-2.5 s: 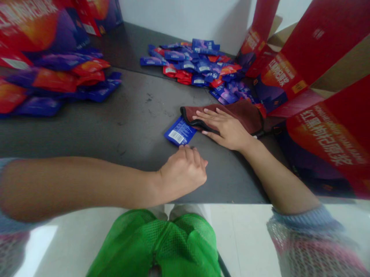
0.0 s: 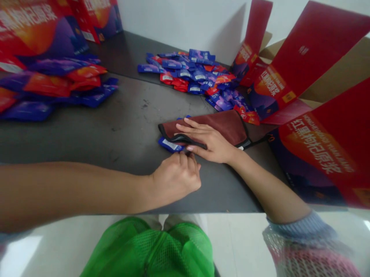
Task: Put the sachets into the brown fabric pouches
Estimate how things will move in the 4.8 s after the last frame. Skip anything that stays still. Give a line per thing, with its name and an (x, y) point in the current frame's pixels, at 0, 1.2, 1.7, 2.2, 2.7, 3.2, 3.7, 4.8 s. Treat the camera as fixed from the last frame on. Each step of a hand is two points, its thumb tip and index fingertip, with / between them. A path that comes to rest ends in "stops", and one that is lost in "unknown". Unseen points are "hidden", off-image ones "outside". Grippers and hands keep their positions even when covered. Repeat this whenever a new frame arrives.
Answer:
brown cloth with black trim: (211, 128) (207, 133) (223, 120) (206, 130) (205, 126) (200, 132) (205, 128) (212, 122)
blue sachet: (175, 141) (174, 130) (175, 134) (173, 140) (172, 139) (176, 125) (176, 124) (169, 138)
left hand: (197, 162)/(190, 157) (198, 162)/(189, 162) (199, 163)/(193, 154) (197, 164)/(190, 162) (196, 164)/(190, 160) (196, 164)/(187, 166) (195, 164)/(186, 169) (196, 163)/(189, 159)
right hand: (188, 149)/(176, 136) (189, 144)/(175, 139) (202, 121)/(203, 124) (199, 147)/(179, 132) (187, 140)/(176, 119) (188, 153)/(181, 153) (200, 148)/(180, 147) (206, 139)/(179, 128)

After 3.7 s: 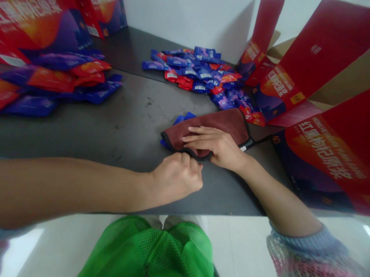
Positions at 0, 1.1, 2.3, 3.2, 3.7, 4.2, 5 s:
brown cloth with black trim: (209, 129) (217, 122) (221, 122) (218, 125) (202, 131) (195, 132) (204, 119)
blue sachet: (180, 123) (173, 137) (175, 135) (173, 135) (170, 139) (173, 119) (168, 137)
left hand: (199, 164)/(189, 170) (200, 164)/(193, 159) (199, 165)/(192, 156) (198, 163)/(192, 156) (199, 165)/(192, 161) (191, 166)/(191, 166) (188, 159)/(178, 150)
right hand: (204, 148)/(184, 146) (210, 140)/(183, 128) (201, 134)/(187, 117) (195, 133)/(187, 119) (201, 133)/(186, 124) (183, 156)/(166, 142) (188, 136)/(174, 121)

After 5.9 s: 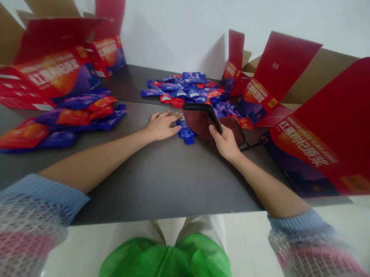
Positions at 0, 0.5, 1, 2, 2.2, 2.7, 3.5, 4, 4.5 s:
brown cloth with black trim: (209, 125) (211, 128) (200, 145) (220, 137) (211, 146) (215, 145) (208, 148) (217, 135) (211, 139)
blue sachet: (185, 131) (184, 148) (184, 149) (184, 150) (181, 153) (180, 152) (187, 140) (189, 147) (188, 148)
left hand: (181, 126)/(182, 115) (184, 158)/(191, 135) (178, 150)/(185, 132) (181, 164)/(190, 133) (180, 163)/(190, 131) (179, 165)/(190, 133) (184, 160)/(190, 132) (187, 162)/(190, 132) (187, 162)/(191, 131)
right hand: (211, 124)/(208, 130) (207, 134)/(200, 118) (206, 157)/(182, 150) (214, 141)/(202, 126) (201, 152)/(191, 135) (196, 152)/(193, 145) (192, 164)/(188, 157) (201, 141)/(203, 137) (205, 139)/(200, 139)

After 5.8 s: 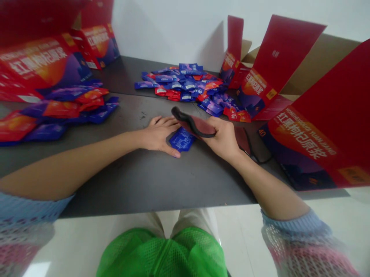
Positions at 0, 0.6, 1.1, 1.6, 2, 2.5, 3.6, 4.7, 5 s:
brown cloth with black trim: (209, 129) (205, 136) (219, 128) (202, 139) (214, 132) (223, 126) (211, 130) (200, 138) (206, 135)
blue sachet: (182, 139) (180, 143) (183, 137) (188, 125) (180, 142) (184, 136) (181, 140) (187, 124) (179, 148)
left hand: (180, 157)/(185, 123) (181, 156)/(182, 123) (181, 155)/(183, 121) (180, 155)/(183, 122) (182, 156)/(186, 123) (182, 156)/(184, 122) (181, 157)/(185, 129) (182, 146)/(183, 121) (180, 154)/(182, 122)
right hand: (196, 130)/(199, 134) (186, 142)/(185, 138) (201, 128)/(203, 127) (194, 144)/(178, 142) (206, 135)/(192, 129) (212, 126)/(205, 115) (191, 134)/(188, 124) (191, 145)/(175, 139) (193, 140)/(180, 134)

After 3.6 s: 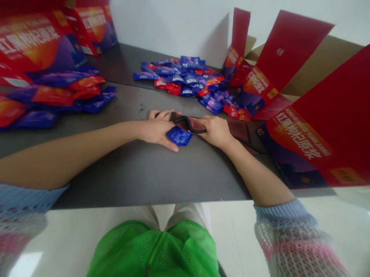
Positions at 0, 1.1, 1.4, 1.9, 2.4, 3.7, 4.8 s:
brown cloth with black trim: (211, 127) (200, 134) (205, 131) (225, 124) (203, 131) (227, 126) (204, 139)
blue sachet: (180, 135) (187, 119) (178, 143) (184, 131) hidden (187, 126) hidden
left hand: (179, 153)/(184, 124) (181, 141)/(183, 116) (179, 149)/(182, 117) (179, 149)/(186, 120) unknown
right hand: (191, 129)/(188, 120) (190, 140)/(174, 134) (193, 135)/(180, 129) (210, 121)/(201, 113) (192, 137)/(180, 129) (208, 119)/(209, 123) (193, 156)/(170, 143)

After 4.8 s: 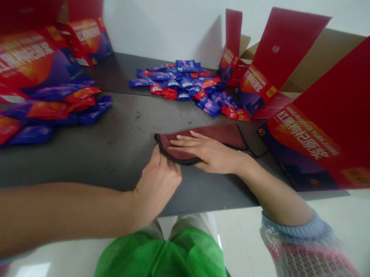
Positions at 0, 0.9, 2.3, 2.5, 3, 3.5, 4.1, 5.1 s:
brown cloth with black trim: (202, 143) (218, 129) (205, 135) (214, 131) (225, 127) (209, 133) (224, 129) (212, 138)
blue sachet: hidden (189, 143) hidden (183, 147) (191, 144) (183, 149) (189, 138) (192, 126)
left hand: (168, 164)/(170, 160) (183, 154)/(185, 137) (184, 170)/(193, 161) (187, 167)/(193, 160) (185, 170)/(192, 163) (186, 172)/(192, 162) (184, 172)/(192, 163) (185, 164)/(191, 159)
right hand: (192, 162)/(167, 150) (199, 140)/(185, 132) (201, 144)/(181, 145) (209, 137)/(189, 135) (214, 129)/(198, 120) (198, 132)/(186, 137) (222, 131)/(202, 130) (194, 140)/(183, 132)

